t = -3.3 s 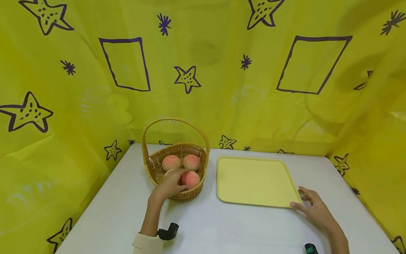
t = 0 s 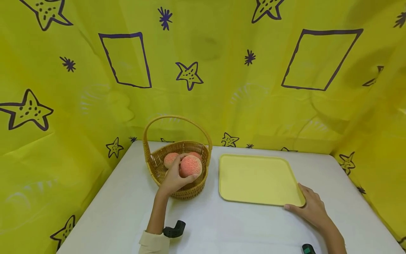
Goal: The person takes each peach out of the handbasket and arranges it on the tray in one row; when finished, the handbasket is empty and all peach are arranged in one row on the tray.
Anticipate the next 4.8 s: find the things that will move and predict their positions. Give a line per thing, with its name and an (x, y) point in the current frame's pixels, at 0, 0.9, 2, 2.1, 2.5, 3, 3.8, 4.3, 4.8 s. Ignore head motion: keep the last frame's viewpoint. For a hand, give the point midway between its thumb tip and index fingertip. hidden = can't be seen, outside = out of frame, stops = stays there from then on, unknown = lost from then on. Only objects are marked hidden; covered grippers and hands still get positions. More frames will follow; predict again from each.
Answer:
pink peach: (190, 167) (221, 179) (248, 188) (249, 186) (256, 182) (267, 176) (275, 174) (278, 172) (283, 172)
left hand: (197, 166) (227, 180) (254, 190) (255, 188) (262, 183) (274, 178) (280, 177) (282, 174) (286, 175)

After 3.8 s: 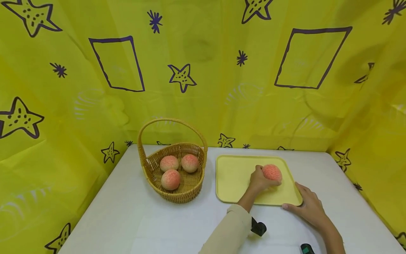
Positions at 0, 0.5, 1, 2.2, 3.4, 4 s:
pink peach: (271, 174) (275, 171) (279, 172) stops
left hand: (276, 177) (278, 174) (282, 175) (285, 173) (273, 174) (265, 192)

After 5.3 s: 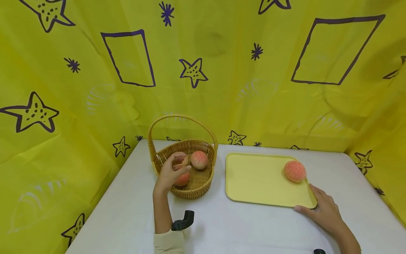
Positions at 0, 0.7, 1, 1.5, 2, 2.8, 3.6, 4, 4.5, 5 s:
pink and cream peach: (182, 177) (182, 177) (182, 177) (181, 176) (183, 176) (183, 177) (184, 173) (189, 176) (205, 173) (221, 173)
left hand: (191, 161) (188, 165) (185, 168) (184, 173) (188, 175) (190, 176) (191, 173) (195, 175) (211, 172) (227, 172)

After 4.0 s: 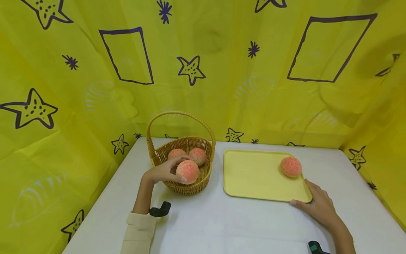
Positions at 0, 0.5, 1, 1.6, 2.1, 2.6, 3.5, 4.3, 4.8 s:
pink and cream peach: (187, 171) (203, 169) (218, 169) (241, 176) (250, 179) (257, 173) (268, 166) stops
left hand: (193, 171) (209, 168) (224, 167) (247, 176) (255, 180) (262, 173) (274, 166) stops

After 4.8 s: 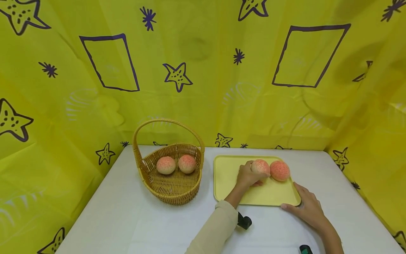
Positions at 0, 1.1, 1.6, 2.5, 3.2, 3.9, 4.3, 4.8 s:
left hand: (266, 170) (265, 171) (264, 171) (258, 175) (255, 185) (231, 182) (201, 161) (192, 157)

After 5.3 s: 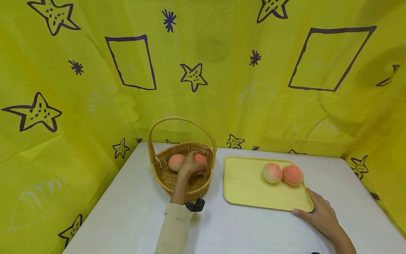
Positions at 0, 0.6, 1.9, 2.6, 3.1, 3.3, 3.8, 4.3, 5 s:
pink peach: (199, 162) (200, 162) (201, 162) (198, 159) (195, 159) (196, 161) (204, 166) (225, 177) (244, 184)
left hand: (204, 159) (204, 161) (206, 161) (201, 156) (197, 157) (198, 158) (208, 165) (229, 177) (247, 183)

